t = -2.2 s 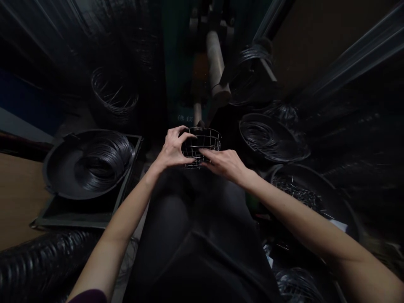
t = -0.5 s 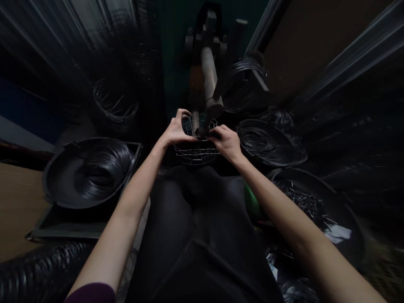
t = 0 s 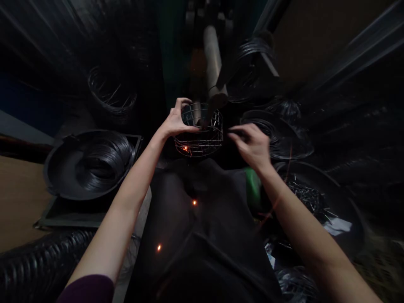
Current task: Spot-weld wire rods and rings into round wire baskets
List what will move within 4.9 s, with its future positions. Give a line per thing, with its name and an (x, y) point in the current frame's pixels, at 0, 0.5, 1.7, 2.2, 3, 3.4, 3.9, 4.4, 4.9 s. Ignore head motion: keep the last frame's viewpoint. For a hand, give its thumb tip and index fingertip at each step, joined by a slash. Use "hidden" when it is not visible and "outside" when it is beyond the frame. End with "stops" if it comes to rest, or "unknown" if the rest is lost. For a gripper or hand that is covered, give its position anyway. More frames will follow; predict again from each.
round wire basket: (198, 131) (195, 129) (201, 149) (207, 152) (204, 143) (204, 144) (200, 133) (196, 130) (198, 152)
left hand: (200, 133)/(192, 102) (181, 149)/(169, 121) (192, 161)/(184, 136) (201, 165)/(200, 145) (198, 151)/(198, 131) (200, 146)/(197, 127) (199, 132)/(195, 111) (182, 146)/(168, 123) (191, 162)/(194, 143)
right hand: (233, 137)/(232, 133) (268, 187)/(272, 188) unknown

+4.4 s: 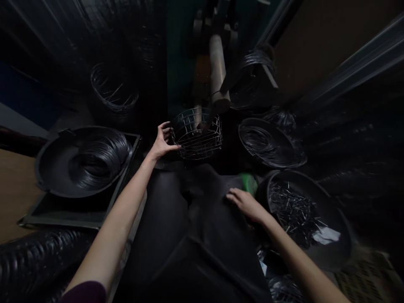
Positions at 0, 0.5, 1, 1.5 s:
round wire basket: (196, 133) (198, 155) (201, 155) (204, 147)
left hand: (182, 148)/(169, 124) (190, 165)/(194, 146) (193, 164)/(197, 144) (195, 155)/(199, 134)
right hand: (232, 190)/(230, 196) (200, 161)/(202, 162) (208, 162)/(201, 156) (208, 152)/(203, 147)

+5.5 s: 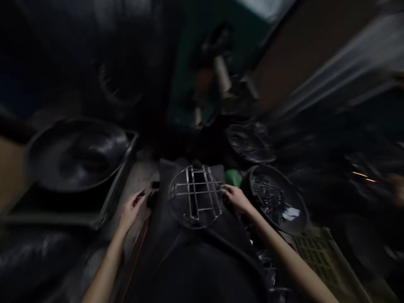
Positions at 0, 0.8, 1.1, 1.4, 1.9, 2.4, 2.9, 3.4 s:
round wire basket with grid base: (196, 196) (214, 171) (216, 170) (217, 174) (213, 175) (215, 177) (212, 182) (204, 183)
wire ring: hidden hidden hidden hidden hidden (244, 109) (204, 182) (199, 183)
left hand: (149, 193)/(148, 190) (197, 160)/(196, 166) (195, 155)/(192, 160) (197, 156)/(194, 161) (194, 156)/(191, 160) (193, 148)/(192, 147) (206, 158)/(205, 153) (196, 168)/(191, 160)
right hand: (225, 180)/(224, 178) (235, 86)/(245, 65) (239, 88)/(245, 71) (243, 93)/(249, 75) (255, 89)/(257, 84) (276, 101)/(268, 105) (240, 154)/(233, 142) (228, 163)/(221, 158)

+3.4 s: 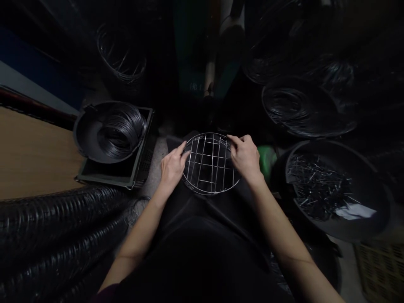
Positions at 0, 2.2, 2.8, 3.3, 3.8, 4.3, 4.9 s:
round wire basket with grid base: (211, 164) (219, 177) (212, 170) (212, 175) (213, 174) (215, 171) (228, 164)
wire ring: (211, 162) (218, 177) (212, 170) (212, 175) (213, 174) (215, 171) (228, 164)

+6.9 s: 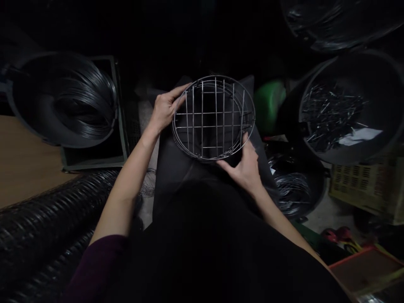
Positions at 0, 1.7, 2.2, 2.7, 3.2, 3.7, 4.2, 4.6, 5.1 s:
round wire basket with grid base: (213, 119) (219, 85) (216, 90) (215, 65) (210, 20) outside outside outside outside
short wire rod: hidden hidden (254, 117) (209, 77) hidden hidden hidden hidden hidden
left hand: (191, 92)/(193, 83) (201, 112)/(193, 47) (203, 112)/(198, 68) (201, 93)/(203, 42) (189, 62)/outside (188, 44)/outside (195, 29)/outside (195, 5)/outside (168, 20)/outside

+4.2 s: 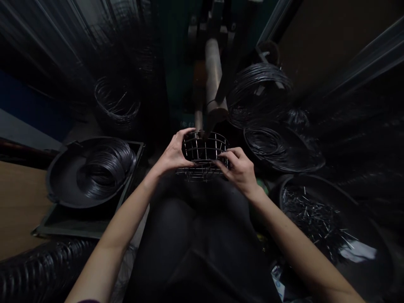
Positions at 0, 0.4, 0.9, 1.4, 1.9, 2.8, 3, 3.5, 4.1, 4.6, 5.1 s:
round wire basket with grid base: (204, 155) (201, 149) (198, 143) (198, 161) (206, 161) (201, 157) (200, 152) (199, 144) (190, 134) (194, 146) (199, 164)
left hand: (199, 163)/(194, 129) (200, 155)/(193, 117) (186, 152)/(170, 122) (188, 172)/(180, 144) (198, 172)/(199, 152) (199, 160)/(195, 138) (199, 153)/(194, 132) (200, 142)/(194, 112) (174, 165)/(162, 146) unknown
right hand: (214, 158)/(215, 155) (213, 145)/(217, 148) (243, 162)/(233, 167) (227, 197)/(224, 185) (209, 173)/(202, 164) (214, 157)/(210, 153) (214, 149)/(214, 149) (215, 139)/(216, 134) (281, 203)/(283, 204) (287, 202)/(288, 198) (263, 198)/(264, 196)

